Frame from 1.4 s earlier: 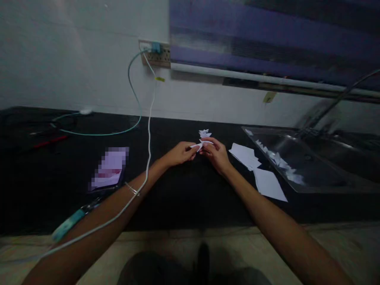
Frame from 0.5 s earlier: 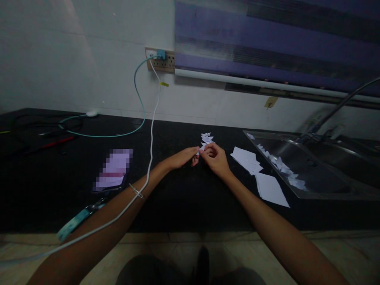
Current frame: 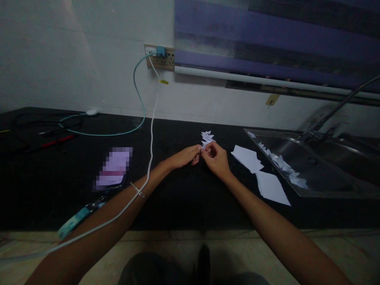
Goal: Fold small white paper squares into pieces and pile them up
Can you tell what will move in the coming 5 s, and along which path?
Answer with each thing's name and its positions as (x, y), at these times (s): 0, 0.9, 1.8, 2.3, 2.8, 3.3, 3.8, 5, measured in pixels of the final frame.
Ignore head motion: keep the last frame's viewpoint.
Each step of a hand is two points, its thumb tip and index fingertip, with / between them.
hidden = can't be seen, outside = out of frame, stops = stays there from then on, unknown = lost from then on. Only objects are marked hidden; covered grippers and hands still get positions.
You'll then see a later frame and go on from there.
left hand: (201, 146)/(199, 158) (202, 145)/(202, 156) (200, 142)/(195, 160) (200, 143)/(196, 160) (201, 146)/(199, 158) (204, 149)/(200, 159) (205, 147)/(197, 163) (200, 159)/(194, 164)
right hand: (201, 150)/(205, 153) (198, 151)/(201, 152) (196, 156)/(197, 155) (196, 157)/(197, 155) (197, 158)/(199, 153) (197, 156)/(198, 157) (202, 154)/(199, 152) (197, 153)/(200, 155)

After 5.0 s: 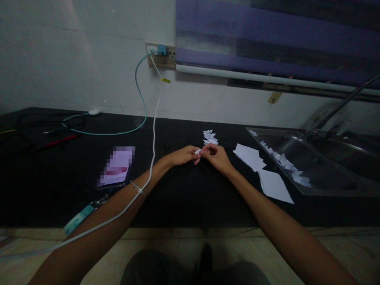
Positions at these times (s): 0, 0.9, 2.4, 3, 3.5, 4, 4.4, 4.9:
small folded white paper piece: (199, 152) (200, 152) (201, 149) (202, 148) (203, 147) (211, 144) (208, 146) (208, 147)
left hand: (202, 157)/(196, 163) (202, 148)/(198, 155) (204, 139)/(198, 153) (205, 143)/(199, 157) (201, 142)/(197, 148) (199, 150)/(201, 147) (199, 152)/(201, 150) (199, 152)/(200, 151)
right hand: (199, 151)/(202, 153) (201, 149)/(201, 153) (200, 150)/(202, 153) (200, 151)/(202, 153) (204, 147)/(206, 150) (217, 150)/(214, 149) (214, 148)/(211, 150) (212, 149)/(211, 147)

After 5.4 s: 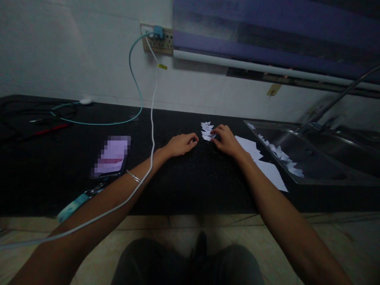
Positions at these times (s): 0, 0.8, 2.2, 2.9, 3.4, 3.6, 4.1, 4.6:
white paper square: (273, 174) (269, 175) (197, 145) (193, 129) (191, 132) (191, 135) (192, 141) (190, 136)
left hand: (196, 144)/(197, 142) (196, 144)/(196, 143) (205, 137)/(201, 147) (194, 124)/(193, 134) (187, 118)/(199, 137) unknown
right hand: (213, 140)/(209, 136) (267, 186)/(268, 173) (207, 122)/(211, 136) (204, 124)/(195, 131) (197, 137)/(198, 133) (196, 138)/(198, 134) (198, 138)/(196, 133) (196, 136)/(198, 139)

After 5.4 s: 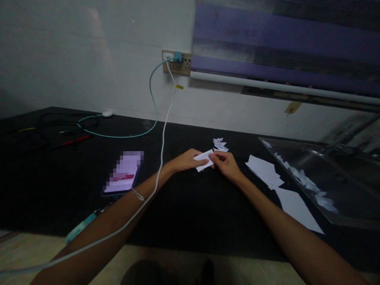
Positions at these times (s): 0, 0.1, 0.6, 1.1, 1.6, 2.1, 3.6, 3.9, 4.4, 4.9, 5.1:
white paper square: (204, 160) (204, 163) (201, 171) (207, 162) (209, 156) (205, 159) (207, 157) (207, 158) (207, 159) (207, 162) (208, 162)
left hand: (211, 162)/(208, 167) (210, 158)/(207, 168) (211, 156)/(204, 166) (209, 154)/(195, 172) (208, 152)/(205, 158) (202, 154)/(203, 153) (206, 153)/(203, 161) (207, 155)/(202, 160) (209, 153)/(202, 167) (208, 154)/(204, 170) (209, 155)/(200, 166)
right hand: (208, 155)/(208, 162) (208, 156)/(207, 163) (203, 162)/(206, 169) (209, 154)/(209, 160) (211, 156)/(210, 155) (209, 157)/(209, 150) (211, 151)/(208, 155) (208, 156)/(209, 158) (208, 157)/(209, 159) stops

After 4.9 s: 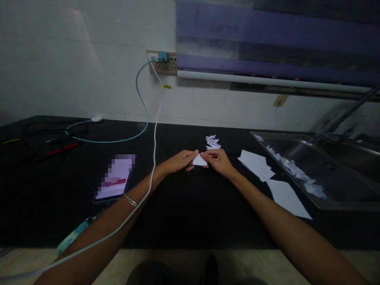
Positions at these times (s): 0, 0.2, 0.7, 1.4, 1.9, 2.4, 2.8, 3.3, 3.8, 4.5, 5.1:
left hand: (200, 153)/(197, 169) (201, 153)/(194, 165) (200, 153)/(194, 163) (198, 150)/(194, 157) (199, 153)/(193, 158) (201, 155)/(193, 165) stops
right hand: (199, 155)/(201, 162) (199, 155)/(201, 159) (200, 155)/(199, 151) (196, 164)/(194, 152) (197, 159)/(198, 159) (199, 154)/(201, 157) (200, 152)/(202, 155) (200, 152)/(202, 154) (200, 156)/(202, 149) (199, 157)/(200, 155) (200, 152)/(203, 155)

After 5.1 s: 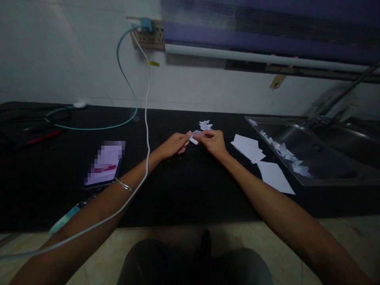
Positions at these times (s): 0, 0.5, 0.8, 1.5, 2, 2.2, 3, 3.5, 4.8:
left hand: (193, 132)/(186, 147) (190, 131)/(186, 139) (193, 134)/(187, 143) (191, 136)/(186, 144) (192, 136)/(186, 144) (191, 136)/(187, 144) (189, 136)/(187, 142) (193, 135)/(188, 142) (196, 140)/(191, 148)
right hand: (192, 135)/(195, 139) (195, 143)/(194, 124) (192, 136)/(194, 133) (194, 135)/(196, 135) (194, 135)/(195, 135) (194, 136)/(194, 136) (191, 142)/(188, 142) (191, 140)/(189, 139) (191, 139)/(192, 138)

